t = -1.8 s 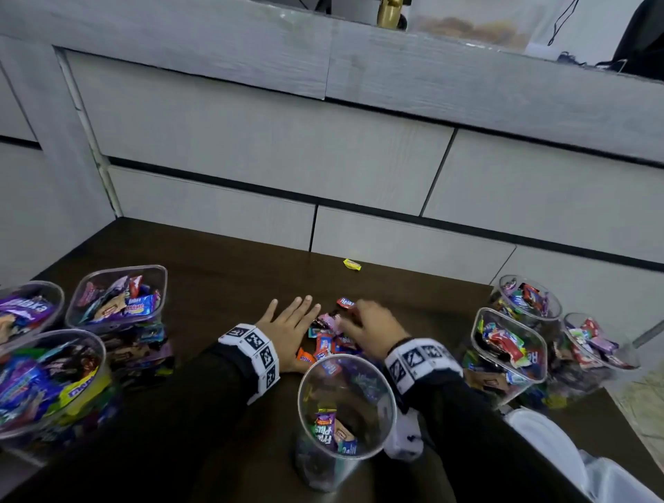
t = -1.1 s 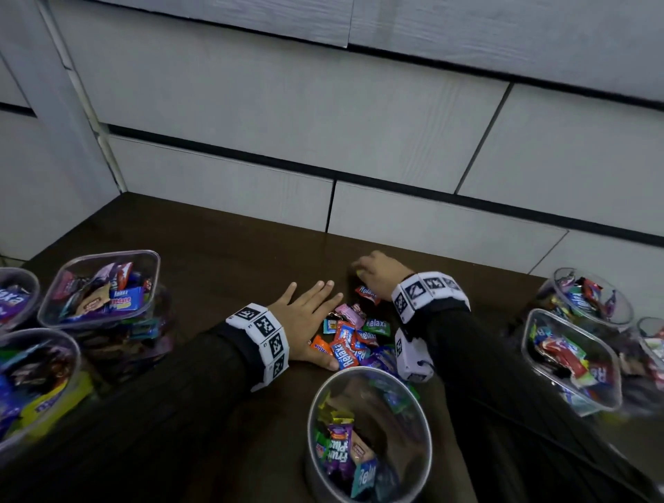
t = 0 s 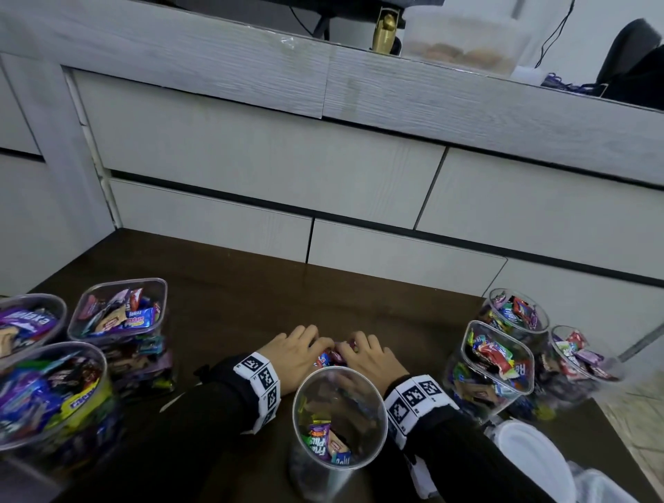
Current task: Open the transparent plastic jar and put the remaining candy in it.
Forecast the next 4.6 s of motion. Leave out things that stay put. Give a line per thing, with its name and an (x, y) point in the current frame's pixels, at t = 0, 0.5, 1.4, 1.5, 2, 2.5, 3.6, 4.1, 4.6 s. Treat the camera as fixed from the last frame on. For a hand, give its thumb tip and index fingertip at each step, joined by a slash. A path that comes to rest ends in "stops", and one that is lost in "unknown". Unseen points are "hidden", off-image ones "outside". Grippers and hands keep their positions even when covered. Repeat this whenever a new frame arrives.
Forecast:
handful of orange and blue wrapped candies: (325, 359) (333, 362) (309, 293) (328, 298) (366, 394) (321, 479) hidden hidden hidden
handful of purple, blue and green wrapped candies: (340, 357) (344, 361) (388, 355) (393, 349) (401, 339) (403, 332) (343, 381) (346, 390) (352, 394)
left hand: (328, 376)/(330, 338) (321, 384)/(321, 362) (321, 286)/(314, 281) (341, 291)/(334, 284) (379, 396)/(373, 382) (382, 422)/(366, 411) (361, 469)/(355, 369) (357, 471)/(356, 344) (358, 470)/(357, 358)
right hand: (326, 378)/(338, 345) (327, 394)/(327, 367) (379, 345)/(374, 340) (385, 338)/(378, 332) (396, 320)/(391, 316) (393, 311)/(391, 306) (326, 382)/(321, 367) (323, 392)/(326, 365) (334, 375)/(332, 347)

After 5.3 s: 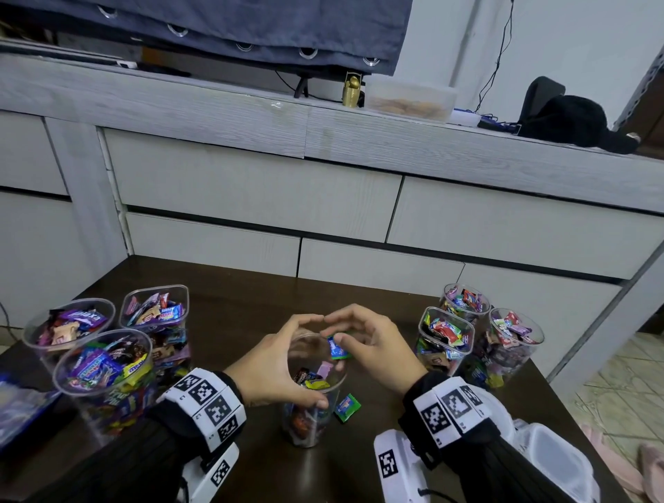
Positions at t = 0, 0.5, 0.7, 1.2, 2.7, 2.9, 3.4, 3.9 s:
round transparent plastic jar: (312, 392) (313, 393) (310, 390) (293, 387) (300, 380) (299, 380) (303, 382) (304, 378)
green wrapped candy: (348, 408) (348, 408) (348, 408) hidden hidden (357, 377) (331, 370) (296, 361)
pink wrapped candy: (325, 369) (325, 369) (325, 369) (325, 369) hidden hidden (311, 342) hidden
left hand: (325, 405)/(324, 319) (328, 404)/(327, 318) (321, 404)/(322, 316) (306, 402)/(307, 317) (311, 393)/(307, 306) (308, 396)/(297, 328) (314, 391)/(309, 331) (305, 391)/(312, 329)
right hand: (336, 335)/(325, 320) (329, 344)/(306, 338) (346, 333)/(335, 325) (330, 378)/(333, 351) (356, 397)/(347, 396) (364, 374)/(354, 371) (302, 352)/(291, 336) (316, 345)/(300, 347)

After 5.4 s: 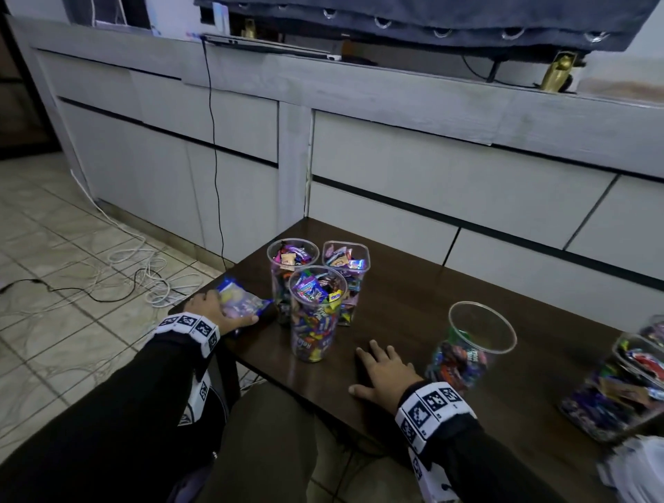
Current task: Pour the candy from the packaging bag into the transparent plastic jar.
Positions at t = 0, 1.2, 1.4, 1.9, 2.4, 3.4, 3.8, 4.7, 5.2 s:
blue-edged clear candy bag: (241, 302) (389, 398) (419, 386) (449, 413) (454, 419) (447, 421) (449, 422) (450, 429) (458, 421)
left hand: (256, 315)/(216, 292) (377, 433)/(398, 370) (396, 422)/(421, 363) (444, 394)/(451, 365) (456, 384)/(455, 381) (456, 388)/(448, 380) (457, 379)/(461, 386) (470, 398)/(460, 391) (463, 427)/(471, 378)
right hand: (350, 389)/(357, 347) (428, 376)/(408, 354) (438, 383)/(429, 346) (471, 388)/(462, 371) (475, 375)/(470, 382) (466, 379)/(467, 382) (463, 389)/(459, 386) (483, 374)/(474, 372) (468, 383)/(464, 379)

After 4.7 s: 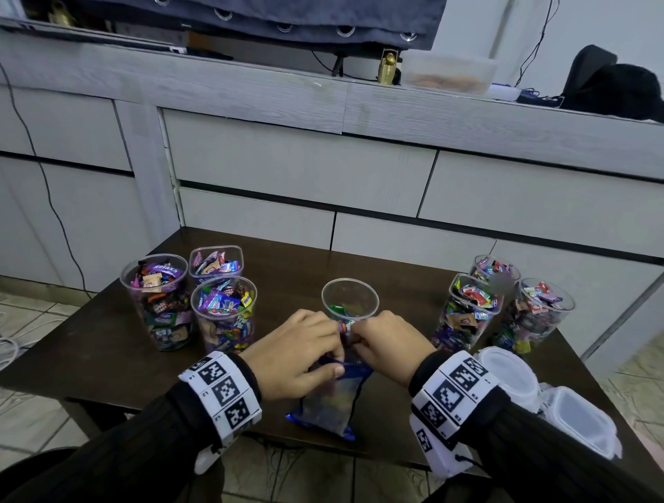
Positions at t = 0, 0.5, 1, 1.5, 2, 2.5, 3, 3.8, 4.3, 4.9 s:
blue-edged clear candy bag: (332, 399) (336, 390) (325, 256) (347, 256) (338, 255) (357, 253) (360, 256) (361, 256) (361, 261) (355, 259)
left hand: (344, 365)/(337, 362) (341, 393)/(343, 347) (274, 265)/(264, 249) (316, 243)/(322, 287) (329, 244)/(324, 261) (350, 254)/(340, 239) (344, 268)/(340, 240) (341, 271)/(344, 240) (344, 279)/(346, 247) (341, 279)/(347, 263)
right hand: (356, 340)/(351, 341) (345, 352)/(341, 350) (360, 243)/(362, 238) (358, 256)/(363, 237) (358, 271)/(365, 258) (375, 277)/(377, 263) (373, 282)/(379, 268) (371, 280)/(375, 268) (368, 282)/(370, 272) (370, 284)/(371, 273)

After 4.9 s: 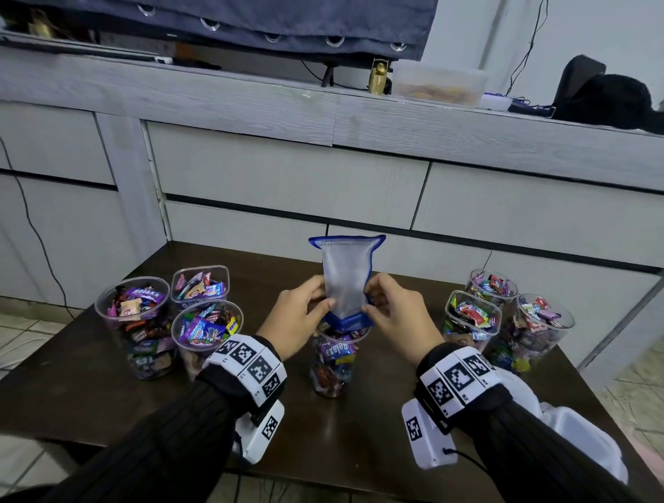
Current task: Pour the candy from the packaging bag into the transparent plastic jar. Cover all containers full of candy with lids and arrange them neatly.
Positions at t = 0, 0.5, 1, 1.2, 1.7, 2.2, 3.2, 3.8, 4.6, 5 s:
blue-edged clear candy bag: (347, 280) (363, 272) (359, 272) (353, 267) (291, 228) outside outside hidden hidden hidden
round translucent lid: (516, 390) (516, 390) (516, 390) (516, 390) (516, 390) (516, 390) (516, 390) (516, 390) (501, 398) (376, 324)
left hand: (332, 301)/(339, 284) (332, 292)/(344, 267) (334, 292)/(336, 265) (325, 286)/(324, 262) (281, 255)/(274, 242) outside outside (347, 364)/(303, 286) (351, 365)/(336, 310) (361, 380)/(349, 318)
right hand: (362, 306)/(364, 295) (373, 295)/(376, 273) (368, 297)/(369, 286) (374, 293)/(374, 283) (303, 341)/(301, 337) (194, 438)/(172, 423) (201, 435)/(183, 427) (419, 393)/(423, 377) (475, 403)/(510, 370) (355, 353)/(368, 287)

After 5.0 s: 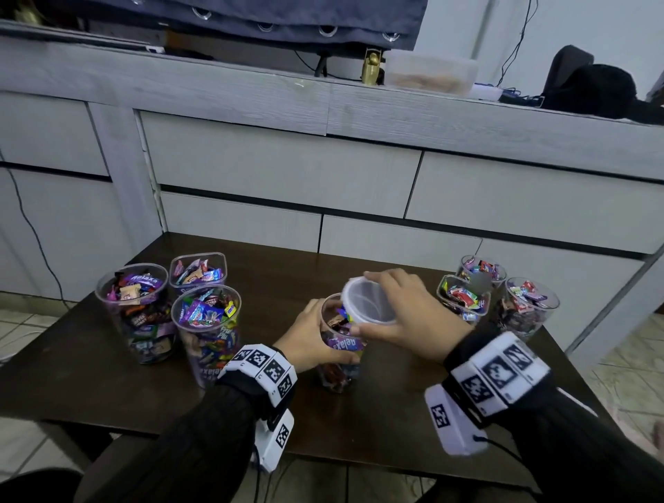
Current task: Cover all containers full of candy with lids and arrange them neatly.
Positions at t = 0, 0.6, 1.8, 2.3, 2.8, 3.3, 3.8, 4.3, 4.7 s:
round transparent plastic jar: (340, 347) (339, 350) (345, 351) (353, 335) (350, 338) (348, 334) (377, 290) (383, 279) (383, 279)
round translucent lid: (369, 302) (341, 310) (354, 314) (359, 300) (358, 303) (352, 298) (384, 257) (390, 250) (390, 250)
left hand: (356, 359)/(344, 301) (360, 359)/(350, 298) (350, 355)/(349, 288) (353, 346)/(338, 278) (364, 343)/(346, 287) (355, 341)/(337, 298) (330, 386)/(317, 338) stops
right hand: (350, 331)/(362, 270) (334, 320)/(335, 287) (363, 355)/(364, 307) (392, 325)/(369, 304) (378, 329)/(366, 306) (350, 339)/(341, 290) (387, 281)/(381, 250) (381, 290)/(409, 239) (436, 321)/(472, 273)

